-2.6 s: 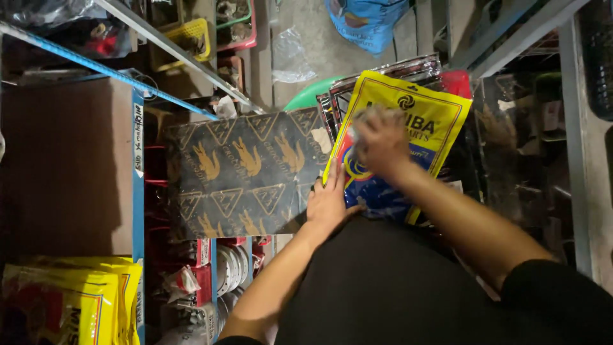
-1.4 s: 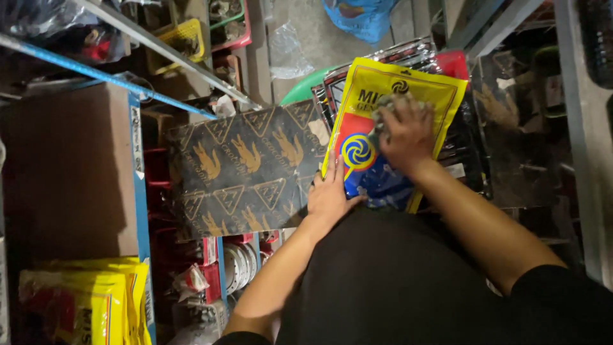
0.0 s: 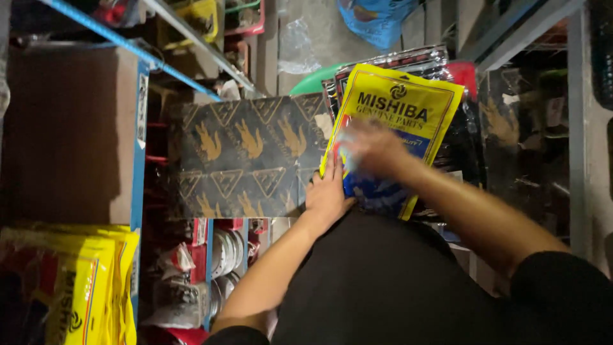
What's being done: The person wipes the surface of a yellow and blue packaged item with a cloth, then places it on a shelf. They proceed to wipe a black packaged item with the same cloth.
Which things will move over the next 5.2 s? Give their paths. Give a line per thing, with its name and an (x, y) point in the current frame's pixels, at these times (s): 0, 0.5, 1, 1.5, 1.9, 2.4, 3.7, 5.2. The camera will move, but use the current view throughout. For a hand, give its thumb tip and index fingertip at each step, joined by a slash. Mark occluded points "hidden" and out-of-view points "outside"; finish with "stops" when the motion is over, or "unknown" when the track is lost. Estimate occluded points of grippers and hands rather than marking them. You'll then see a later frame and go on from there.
light blue-grey cloth: (351, 147) (346, 162) (356, 148) (349, 149) (378, 118) (400, 101) (391, 117) (342, 134)
right hand: (348, 150)/(335, 142) (343, 179)/(333, 161) (353, 165)/(342, 147) (347, 168)/(335, 152) (367, 133)/(362, 116) (394, 121)/(384, 103) (383, 131)/(379, 115) (335, 147)/(333, 140)

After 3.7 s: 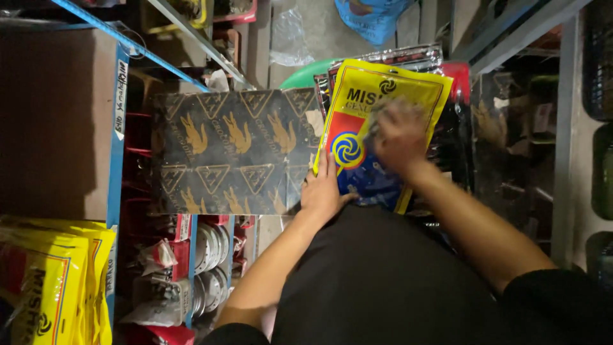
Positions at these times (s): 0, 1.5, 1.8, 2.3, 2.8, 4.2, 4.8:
light blue-grey cloth: (388, 117) (338, 132) (352, 115) (381, 95) (385, 121) (349, 134) (351, 140)
right hand: (380, 130)/(377, 115) (330, 145)/(328, 138) (341, 123)/(340, 113) (375, 115)/(372, 95) (381, 133)/(377, 116) (344, 144)/(340, 133) (349, 151)/(344, 142)

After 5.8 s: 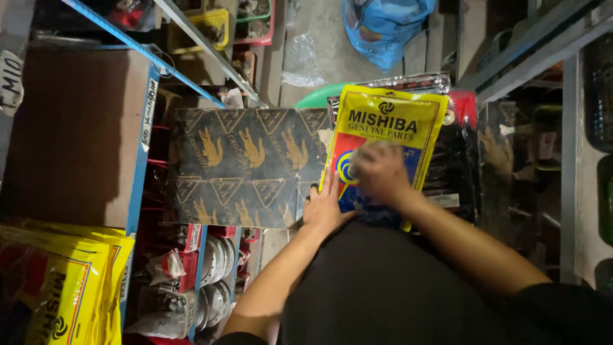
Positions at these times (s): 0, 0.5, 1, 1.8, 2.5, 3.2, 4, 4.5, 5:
light blue-grey cloth: (365, 158) (371, 157) (375, 159) (379, 147) (378, 130) (360, 169) (384, 146) (383, 145) (366, 161)
right hand: (358, 169)/(353, 162) (363, 170)/(359, 157) (367, 172)/(361, 160) (367, 155)/(366, 141) (367, 147)/(365, 127) (347, 186)/(346, 175) (378, 157)/(375, 142) (380, 156)/(374, 141) (362, 176)/(355, 164)

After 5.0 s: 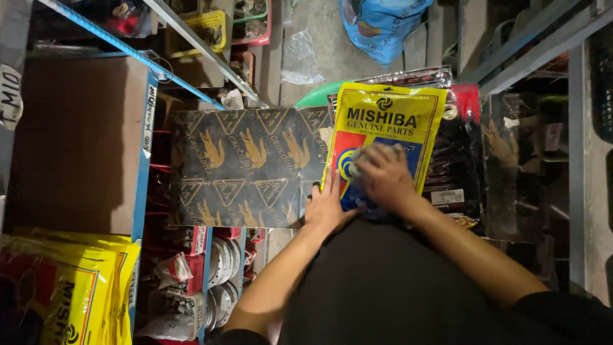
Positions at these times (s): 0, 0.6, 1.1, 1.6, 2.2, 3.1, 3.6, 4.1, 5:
yellow and blue Mishiba package: (382, 153) (382, 153) (386, 150) (388, 151) (383, 155) (336, 168) (371, 162) (374, 178) (348, 168)
light blue-grey cloth: (366, 160) (375, 162) (385, 149) (408, 135) (389, 156) (374, 160) (343, 166) (384, 138) (385, 153)
left hand: (361, 210)/(337, 172) (360, 212)/(337, 172) (346, 178)/(323, 165) (350, 190)/(328, 178) (352, 189)/(348, 177) (316, 209)/(307, 194) (325, 186)/(331, 163) (348, 158)/(342, 144) (329, 194)/(326, 193)
right hand: (362, 174)/(355, 163) (362, 172)/(368, 166) (378, 162)/(374, 144) (400, 152)/(400, 130) (383, 168)/(379, 149) (374, 167)/(364, 154) (337, 166)/(326, 158) (375, 147)/(373, 134) (385, 168)/(381, 150)

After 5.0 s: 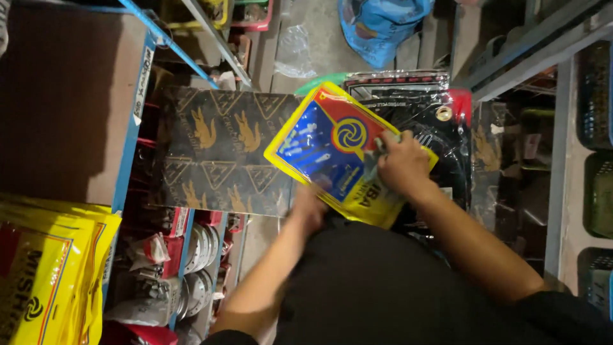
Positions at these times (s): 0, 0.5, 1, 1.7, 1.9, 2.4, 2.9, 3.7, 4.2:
yellow and blue Mishiba package: (349, 155) (330, 147) (268, 184) outside outside outside outside (73, 211) (73, 211)
light blue-grey cloth: (386, 145) (378, 148) (353, 171) (164, 234) (151, 256) (117, 285) (108, 297) (268, 217) (410, 163)
left hand: (327, 179)/(323, 178) (325, 184)/(318, 180) (283, 222)/(268, 206) outside outside outside outside (122, 316)/outside (375, 189)/(377, 156)
right hand: (384, 159)/(383, 141) (372, 141)/(381, 121) (334, 165)/(332, 139) (149, 245)/(107, 214) (133, 264)/(112, 234) (86, 308)/(70, 276) (79, 309)/(69, 281) (270, 212)/(244, 199) (408, 179)/(407, 148)

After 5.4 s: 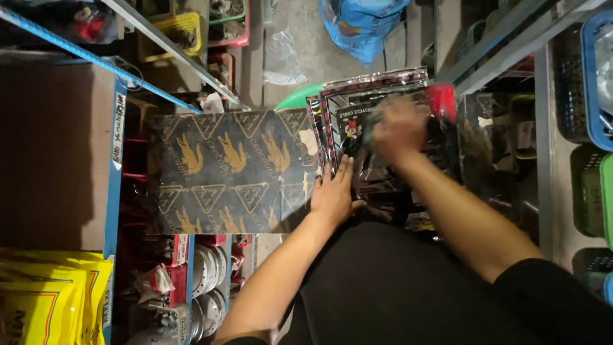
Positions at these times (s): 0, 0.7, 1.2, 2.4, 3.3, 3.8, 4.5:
light blue-grey cloth: (385, 120) (416, 113) (412, 131) (368, 150) (318, 188) (341, 153) (353, 180)
black motorcycle cable package: (393, 158) (393, 158) (391, 160) (377, 157) (372, 152) (374, 158) (373, 157)
left hand: (364, 207)/(350, 160) (364, 201)/(348, 160) (365, 187)/(353, 184) (341, 192)/(330, 188) (331, 217)/(334, 215) (334, 208)/(334, 207) (334, 200)/(329, 198)
right hand: (379, 127)/(382, 111) (420, 123)/(424, 93) (407, 148)/(404, 125) (370, 161)/(376, 133) (320, 206)/(308, 193) (337, 156)/(337, 138) (351, 201)/(346, 174)

